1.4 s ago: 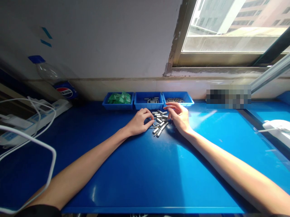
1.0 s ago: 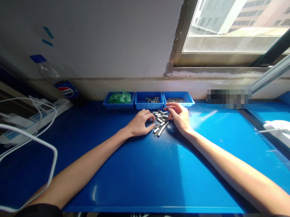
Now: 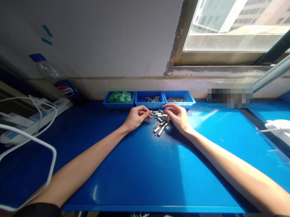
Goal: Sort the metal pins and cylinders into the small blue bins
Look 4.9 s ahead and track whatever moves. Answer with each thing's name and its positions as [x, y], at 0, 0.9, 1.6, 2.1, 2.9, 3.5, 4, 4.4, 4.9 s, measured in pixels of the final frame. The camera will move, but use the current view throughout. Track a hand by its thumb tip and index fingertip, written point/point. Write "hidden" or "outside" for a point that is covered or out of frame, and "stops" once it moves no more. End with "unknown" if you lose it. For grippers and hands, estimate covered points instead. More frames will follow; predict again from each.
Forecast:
thin metal pin: [151, 113] [159, 112] [169, 103] hidden hidden hidden hidden hidden hidden
thin metal pin: hidden hidden hidden [156, 122] [154, 117] [173, 101] hidden hidden hidden
thin metal pin: hidden hidden hidden hidden [149, 130] [149, 130] [152, 118] [151, 113] [157, 115]
left hand: [154, 112]/[150, 114] [158, 118]/[152, 121] [154, 122]/[152, 123] [156, 125]/[155, 124] [155, 119]/[151, 114] [150, 130]/[152, 127] [153, 120]/[151, 121] [149, 117]/[152, 116] [158, 116]/[155, 114]
right hand: [165, 110]/[163, 108] [161, 111]/[161, 111] [170, 104]/[169, 103] [170, 105]/[168, 104] [157, 119]/[156, 117] [173, 103]/[176, 95] [169, 106]/[169, 103] [166, 109]/[164, 107] [158, 117]/[158, 115]

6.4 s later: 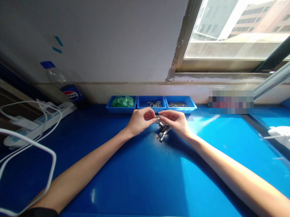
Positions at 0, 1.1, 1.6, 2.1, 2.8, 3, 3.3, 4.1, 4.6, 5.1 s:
thin metal pin: hidden hidden hidden hidden [157, 120] [159, 121] [171, 111] hidden hidden hidden
left hand: [160, 119]/[155, 118] [155, 124]/[155, 124] [160, 124]/[158, 122] [158, 130]/[161, 130] [158, 121]/[156, 119] [158, 121]/[156, 120] [157, 123]/[159, 122] [157, 121]/[156, 118] [156, 120]/[154, 117] [155, 124]/[158, 123]
right hand: [159, 117]/[158, 115] [168, 117]/[167, 115] [163, 123]/[161, 122] [173, 115]/[174, 103] [163, 122]/[162, 118] [162, 123]/[160, 121] [171, 113]/[171, 109] [163, 122]/[161, 117] [162, 118]/[160, 116] [169, 112]/[168, 107]

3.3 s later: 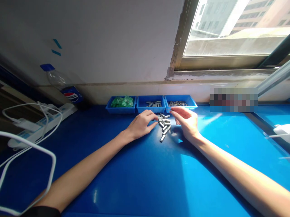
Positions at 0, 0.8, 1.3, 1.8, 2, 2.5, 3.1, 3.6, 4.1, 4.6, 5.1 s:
long thin metal pin: hidden hidden hidden hidden [152, 127] [152, 127] [152, 127] [157, 129] [157, 120] [159, 121] hidden
left hand: [157, 123]/[159, 122] [157, 120]/[156, 118] [156, 120]/[154, 117] [155, 124]/[158, 123] [154, 122]/[157, 122] [155, 118]/[158, 114] [154, 121]/[157, 119] [155, 127]/[155, 128] [156, 121]/[156, 119] [157, 122]/[156, 123] [159, 126]/[165, 123]
right hand: [171, 112]/[171, 108] [163, 122]/[161, 117] [161, 118]/[160, 115] [169, 111]/[168, 106] [168, 113]/[167, 109] [162, 120]/[160, 116] [168, 113]/[168, 111] [171, 112]/[172, 105] [164, 119]/[162, 115] [161, 123]/[160, 120] [171, 112]/[175, 99]

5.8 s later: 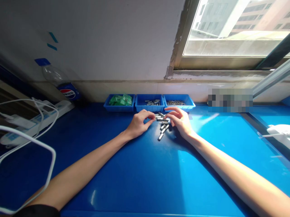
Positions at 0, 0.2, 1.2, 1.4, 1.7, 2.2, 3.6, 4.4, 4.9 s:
left hand: [155, 120]/[155, 119] [155, 119]/[154, 116] [160, 129]/[166, 122] [158, 127]/[162, 124] [157, 124]/[156, 124] [154, 120]/[154, 118] [158, 124]/[160, 119] [157, 122]/[158, 117] [156, 121]/[156, 120]
right hand: [167, 115]/[165, 110] [161, 121]/[159, 116] [169, 113]/[172, 100] [169, 113]/[170, 102] [169, 114]/[169, 103] [164, 118]/[161, 115] [165, 119]/[164, 118] [163, 117]/[163, 116] [160, 120]/[160, 119]

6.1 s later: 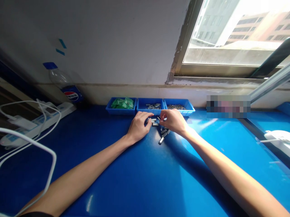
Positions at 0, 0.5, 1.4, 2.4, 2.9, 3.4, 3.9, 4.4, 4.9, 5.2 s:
short silver metal cylinder: hidden hidden [151, 122] [155, 118] hidden hidden hidden hidden hidden hidden
short silver metal cylinder: hidden hidden hidden hidden hidden hidden hidden [162, 127] [161, 122] [158, 121]
left hand: [151, 119]/[155, 116] [158, 126]/[160, 124] [149, 123]/[153, 120] [154, 120]/[156, 109] [153, 122]/[155, 120] [161, 144]/[161, 119] [155, 131]/[157, 123] [152, 129]/[154, 120] [156, 124]/[162, 117] [155, 121]/[156, 121]
right hand: [163, 121]/[161, 121] [164, 127]/[164, 125] [176, 99]/[175, 98] [158, 120]/[155, 117] [161, 111]/[160, 105] [170, 139]/[163, 117] [161, 134]/[155, 123] [166, 130]/[162, 128] [162, 126]/[166, 118] [160, 124]/[162, 116]

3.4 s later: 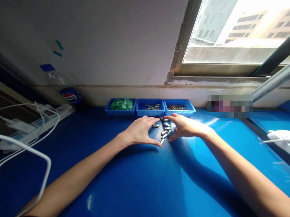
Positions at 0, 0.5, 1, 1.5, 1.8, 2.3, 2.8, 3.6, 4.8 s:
short silver metal cylinder: hidden hidden [162, 128] [161, 123] [158, 122] hidden hidden hidden hidden
left hand: [161, 146]/[161, 120] [155, 133]/[157, 125] [152, 130]/[154, 121] [156, 125]/[162, 118] [155, 123]/[155, 122] [150, 121]/[155, 119] [149, 122]/[153, 121] [155, 124]/[156, 124] [147, 122]/[147, 122]
right hand: [170, 140]/[162, 118] [161, 135]/[155, 124] [166, 131]/[162, 129] [162, 128]/[166, 119] [159, 125]/[161, 117] [161, 113]/[160, 104] [164, 123]/[162, 124] [160, 120]/[161, 119] [161, 122]/[158, 118]

